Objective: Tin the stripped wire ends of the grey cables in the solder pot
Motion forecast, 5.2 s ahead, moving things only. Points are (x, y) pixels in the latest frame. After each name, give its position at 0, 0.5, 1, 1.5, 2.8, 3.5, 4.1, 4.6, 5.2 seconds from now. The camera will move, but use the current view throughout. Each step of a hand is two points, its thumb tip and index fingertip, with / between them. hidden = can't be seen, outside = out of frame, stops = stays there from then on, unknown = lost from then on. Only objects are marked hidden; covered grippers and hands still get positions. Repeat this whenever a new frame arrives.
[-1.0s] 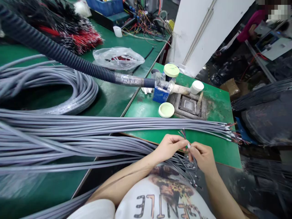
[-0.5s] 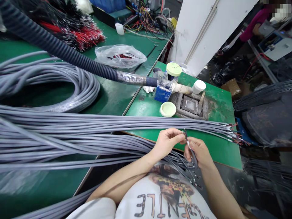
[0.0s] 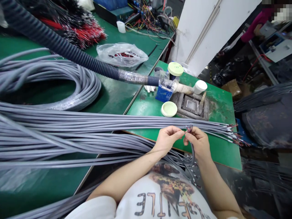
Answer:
grey cable with stripped wire ends: (193, 155) (206, 142) (203, 139) (204, 139) (199, 156) (198, 157) (198, 159) (198, 159) (209, 145)
left hand: (184, 132)/(181, 135) (178, 129)/(179, 129) (177, 129)/(179, 129) (177, 129)/(179, 129) (178, 132)/(179, 129) (184, 128)/(182, 129) (185, 129)/(182, 129) (185, 129)/(183, 130) (187, 135)/(189, 130)
right hand: (185, 134)/(186, 136) (201, 110)/(206, 114) (197, 108)/(199, 111) (196, 107)/(200, 110) (185, 128)/(183, 136) (185, 131)/(184, 132) (186, 130)/(185, 132) (188, 130)/(186, 132) (199, 112)/(199, 115)

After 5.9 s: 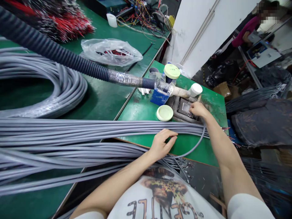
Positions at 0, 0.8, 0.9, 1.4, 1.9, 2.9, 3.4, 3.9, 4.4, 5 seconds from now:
grey cable with stripped wire ends: (201, 139) (186, 134) (186, 136) (189, 140) (193, 158) (201, 164) hidden hidden hidden hidden
grey cable with stripped wire ends: hidden hidden hidden hidden hidden hidden (207, 138) (213, 142) (213, 156) (213, 191)
left hand: (176, 138)/(180, 136) (184, 139)/(182, 135) (185, 139)/(182, 136) (188, 139)/(185, 142) (189, 140)/(185, 143) (200, 148)/(195, 150) (192, 142)/(193, 138) (195, 142)/(194, 139) (201, 156)/(198, 154) (202, 145)/(200, 144)
right hand: (191, 110)/(190, 111) (188, 132)/(191, 125) (188, 134)/(190, 127) (189, 140)/(193, 131) (189, 142)/(193, 132) (199, 149)/(202, 141) (223, 180)/(228, 174) (209, 156)/(200, 151) (227, 158)/(218, 150) (207, 153)/(200, 159)

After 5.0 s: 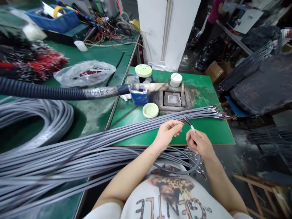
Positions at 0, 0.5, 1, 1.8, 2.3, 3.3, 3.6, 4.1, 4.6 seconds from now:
grey cable with stripped wire ends: (198, 162) (194, 163) (193, 162) (185, 133) (193, 156) (174, 134) (174, 133) (183, 127) (188, 126)
left hand: (183, 126)/(183, 126) (184, 124)/(184, 127) (184, 124)/(181, 126) (181, 125)/(179, 127) (182, 134)/(184, 133) (157, 127)/(158, 124) stops
right hand: (191, 132)/(188, 140) (187, 134)/(185, 142) (185, 133)/(183, 140) (180, 134)/(180, 138) (184, 128)/(184, 135) (155, 104)/(157, 108) (153, 106)/(154, 108) (167, 97)/(169, 99) (177, 97)/(177, 98)

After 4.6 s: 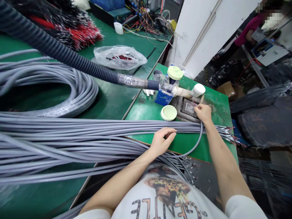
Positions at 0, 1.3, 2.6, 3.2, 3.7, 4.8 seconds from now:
grey cable with stripped wire ends: (199, 140) (197, 142) (202, 147) (200, 158) (195, 161) (188, 171)
left hand: (175, 134)/(176, 132) (175, 134)/(177, 133) (181, 132)/(181, 128) (189, 133)/(189, 132) (194, 142)/(199, 140) (193, 159)/(193, 160)
right hand: (196, 108)/(195, 109) (183, 107)/(183, 110) (195, 117)/(196, 122) (196, 137)/(192, 127) (196, 147)/(195, 132) (216, 135)/(215, 138)

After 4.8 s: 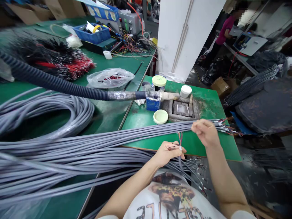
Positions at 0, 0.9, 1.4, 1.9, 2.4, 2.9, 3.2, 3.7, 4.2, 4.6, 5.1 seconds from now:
grey cable with stripped wire ends: (181, 164) (182, 159) (182, 158) (181, 160) (181, 160) (182, 159) (182, 160) (183, 161) (180, 165) (176, 168) (176, 159)
left hand: (183, 152)/(185, 154) (185, 146)/(185, 149) (181, 149)/(184, 149) (180, 152)/(182, 151) (178, 149)/(181, 150) (179, 151)/(182, 151) (182, 153)/(185, 153) (181, 151)/(184, 152) (176, 151)/(180, 154) (171, 149)/(172, 156) (167, 139)/(169, 140)
right hand: (198, 126)/(198, 129) (185, 136)/(186, 139) (180, 133)/(183, 138) (177, 138)/(178, 139) (181, 133)/(182, 136) (178, 136)/(180, 138) (185, 129)/(186, 133) (180, 138)/(179, 139) (175, 137)/(176, 140) (174, 140)/(172, 137) (178, 134)/(176, 133)

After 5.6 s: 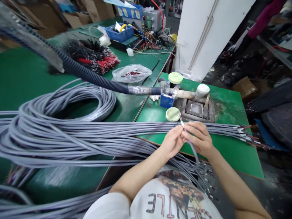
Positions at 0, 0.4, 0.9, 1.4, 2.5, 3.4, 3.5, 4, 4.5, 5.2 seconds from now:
grey cable with stripped wire ends: (194, 152) (213, 136) (201, 133) (196, 136) (207, 132) (195, 155) (191, 156) (194, 161) (190, 152) (191, 153)
left hand: (183, 129)/(188, 127) (186, 150)/(191, 150) (181, 139)/(184, 140) (181, 139)/(183, 139) (180, 137)/(181, 140) (182, 130)/(188, 139) (182, 130)/(187, 137) (186, 143)/(192, 146) (185, 140)/(186, 146) (185, 141)/(188, 147)
right hand: (189, 139)/(184, 134) (193, 105)/(189, 103) (186, 107)/(182, 104) (181, 111)/(177, 108) (204, 105)/(203, 103) (190, 142)/(182, 138) (188, 149)/(179, 146) (186, 149)/(184, 153) (186, 150)/(186, 155) (187, 151)/(187, 155)

